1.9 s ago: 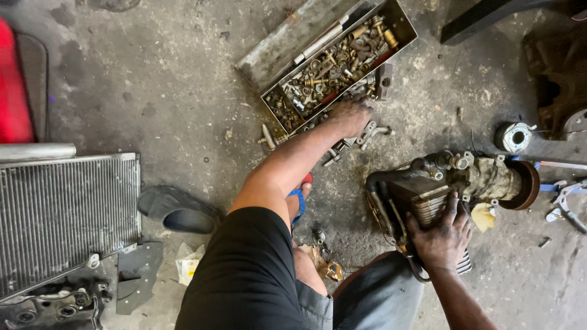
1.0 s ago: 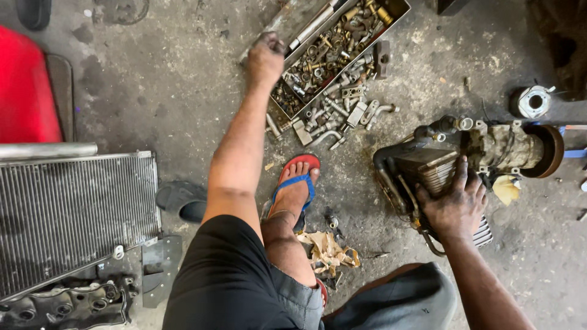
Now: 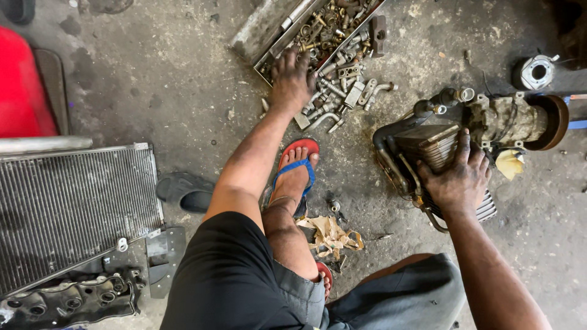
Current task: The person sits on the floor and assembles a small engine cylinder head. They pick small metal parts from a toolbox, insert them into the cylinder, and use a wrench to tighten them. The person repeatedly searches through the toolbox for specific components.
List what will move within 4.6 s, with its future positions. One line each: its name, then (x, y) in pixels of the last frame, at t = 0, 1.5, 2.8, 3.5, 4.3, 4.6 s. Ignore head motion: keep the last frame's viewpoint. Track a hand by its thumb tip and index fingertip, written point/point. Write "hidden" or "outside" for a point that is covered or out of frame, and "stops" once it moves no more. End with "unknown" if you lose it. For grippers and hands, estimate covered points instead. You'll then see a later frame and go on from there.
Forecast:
bent metal pipe fitting: hidden hidden (473, 74) (476, 80) (455, 94) (456, 93)
left hand: (313, 75)/(306, 52) (332, 85)/(331, 86) (468, 94)/(489, 75) (473, 107)/(504, 44) (439, 103)/(464, 89) (447, 110)/(464, 86)
right hand: (421, 166)/(469, 129) (417, 165)/(466, 128) (419, 168)/(469, 129) (419, 167)/(469, 128) (466, 89)/(463, 93) (468, 102)/(470, 101)

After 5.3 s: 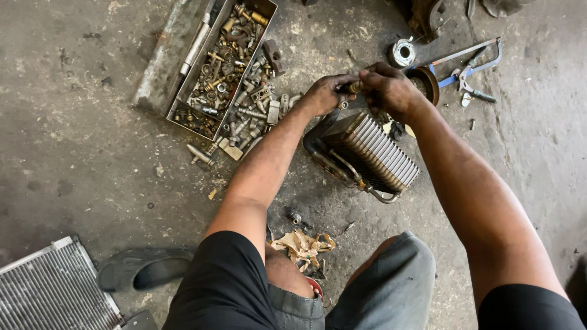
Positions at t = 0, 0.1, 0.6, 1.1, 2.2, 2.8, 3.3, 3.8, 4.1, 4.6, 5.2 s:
bent metal pipe fitting: (355, 87) (353, 86) (344, 88) hidden (343, 88) hidden hidden (347, 90) hidden hidden hidden
left hand: (351, 100)/(355, 83) (352, 99)/(358, 79) (349, 100)/(351, 81) (344, 96)/(351, 80) (341, 98)/(347, 83) (341, 100)/(347, 83) (341, 99)/(347, 86) (345, 104)/(349, 85) (343, 103)/(344, 84) (342, 101)/(343, 85) (344, 104)/(342, 89)
right hand: (362, 74)/(359, 76) (368, 86)/(364, 86) (359, 95)/(346, 79) (359, 102)/(357, 86) (341, 66)/(350, 93) (349, 88)/(360, 90) (340, 95)/(354, 106) (372, 117)/(350, 101) (358, 102)/(341, 79) (336, 102)/(362, 91) (344, 89)/(363, 98)

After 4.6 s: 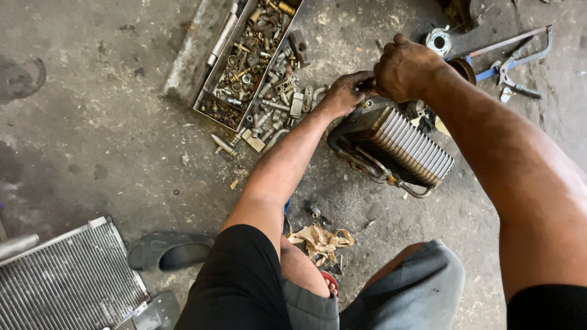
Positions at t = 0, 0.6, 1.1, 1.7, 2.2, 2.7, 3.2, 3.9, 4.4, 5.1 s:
finned metal evaporator core with pipes: (393, 147) (395, 148) (426, 186) (423, 188) (417, 193) (407, 196) (425, 196) (428, 200) (422, 197) (416, 196)
bent metal pipe fitting: hidden hidden hidden (506, 255) (501, 258) (460, 245) (470, 246) (471, 251) (476, 250) (477, 255)
left hand: (375, 94)/(378, 76) (377, 97)/(376, 81) (448, 157)/(443, 137) (495, 243)/(497, 218) (485, 254)/(488, 222) (450, 244)/(452, 212) (456, 246)/(459, 217) (456, 249)/(464, 219) (456, 248)/(460, 218) (467, 251)/(467, 222)
right hand: (370, 95)/(398, 84) (379, 81)/(399, 91) (472, 164)/(467, 150) (492, 259)/(498, 270) (481, 262)/(495, 271) (459, 259)/(465, 267) (484, 257)/(485, 260) (477, 263)/(477, 270) (487, 257)/(492, 255) (462, 267)/(470, 279)

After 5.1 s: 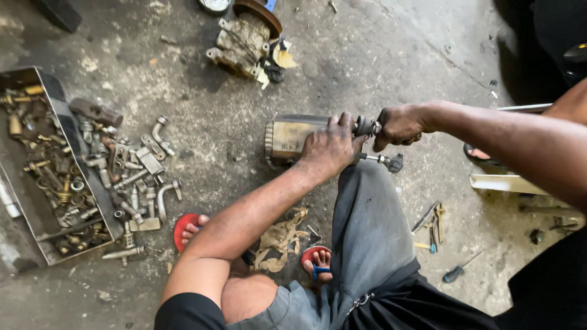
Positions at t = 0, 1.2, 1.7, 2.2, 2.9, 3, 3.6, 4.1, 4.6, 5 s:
finned metal evaporator core with pipes: (295, 139) (374, 114) (311, 178) (313, 187) (302, 200) (306, 205) (236, 238) (221, 230) (226, 224) (225, 234)
bent metal pipe fitting: (378, 127) (358, 93) (303, 154) (313, 148) (307, 152) (306, 153) (300, 156) (305, 162) (310, 159) (310, 166)
adjustable wrench: (439, 222) (439, 222) (439, 222) (439, 222) (439, 222) (439, 222) (416, 231) (369, 194) (340, 162) (309, 160)
left hand: (364, 138)/(345, 116) (367, 108)/(359, 87) (314, 161)/(299, 144) (314, 161)/(302, 148) (306, 159)/(290, 152) (317, 161)/(297, 152) (306, 169)/(281, 160) (307, 176)/(284, 162) (294, 166)/(282, 160) (287, 171)/(279, 165)
right hand: (378, 147)/(392, 148) (411, 270)/(406, 265) (404, 239)/(402, 244) (440, 259)/(438, 259) (434, 238)/(437, 236) (434, 232)/(437, 231) (422, 227)/(421, 229) (380, 206)/(374, 207) (346, 184)/(340, 182) (322, 185)/(324, 173)

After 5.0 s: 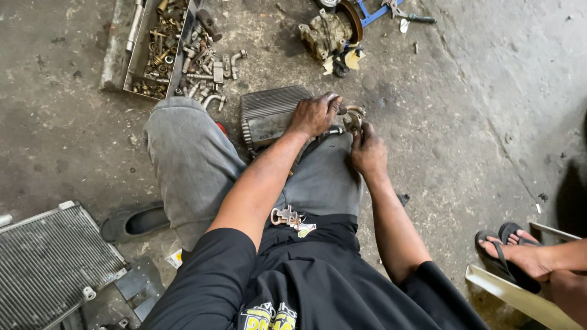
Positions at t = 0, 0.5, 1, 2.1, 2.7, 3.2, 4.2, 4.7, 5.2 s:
adjustable wrench: (356, 126) (355, 121) (349, 118) (345, 117) (362, 136) (356, 121) (349, 91) (344, 78) (350, 99)
left hand: (340, 99)/(336, 98) (341, 99)/(337, 103) (343, 99)/(339, 101) (342, 100)/(337, 106) (342, 122)/(337, 106) (345, 121)/(343, 105) (339, 118)/(339, 102) (341, 110)/(340, 97) (340, 111)/(341, 97)
right hand: (355, 131)/(361, 129) (349, 126)/(359, 128) (350, 123)/(357, 122) (345, 120)/(349, 113) (360, 159)/(364, 143) (347, 129)/(352, 128) (347, 73)/(347, 89) (328, 71)/(326, 77) (334, 117)/(337, 98)

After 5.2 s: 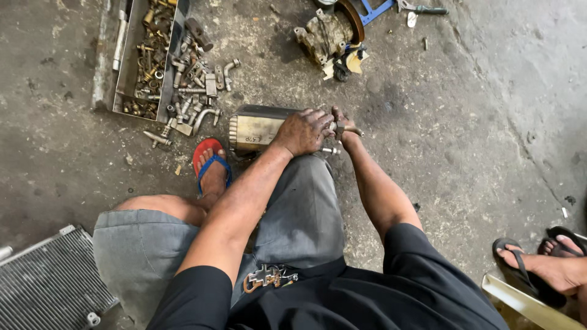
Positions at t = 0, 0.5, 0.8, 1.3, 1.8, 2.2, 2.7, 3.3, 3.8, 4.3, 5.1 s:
adjustable wrench: (338, 126) (341, 147) (350, 148) (359, 117) (337, 98) (346, 143) (358, 157) (336, 102) (346, 160) (362, 117) (361, 73)
right hand: (327, 129)/(329, 107) (345, 150)/(335, 168) (360, 157)/(351, 178) (369, 87)/(372, 90) (321, 76)/(324, 84) (345, 146)/(346, 160) (360, 179)/(370, 194) (325, 81)/(330, 92) (353, 170)/(353, 187) (348, 106)/(368, 104) (354, 2)/(346, 16)

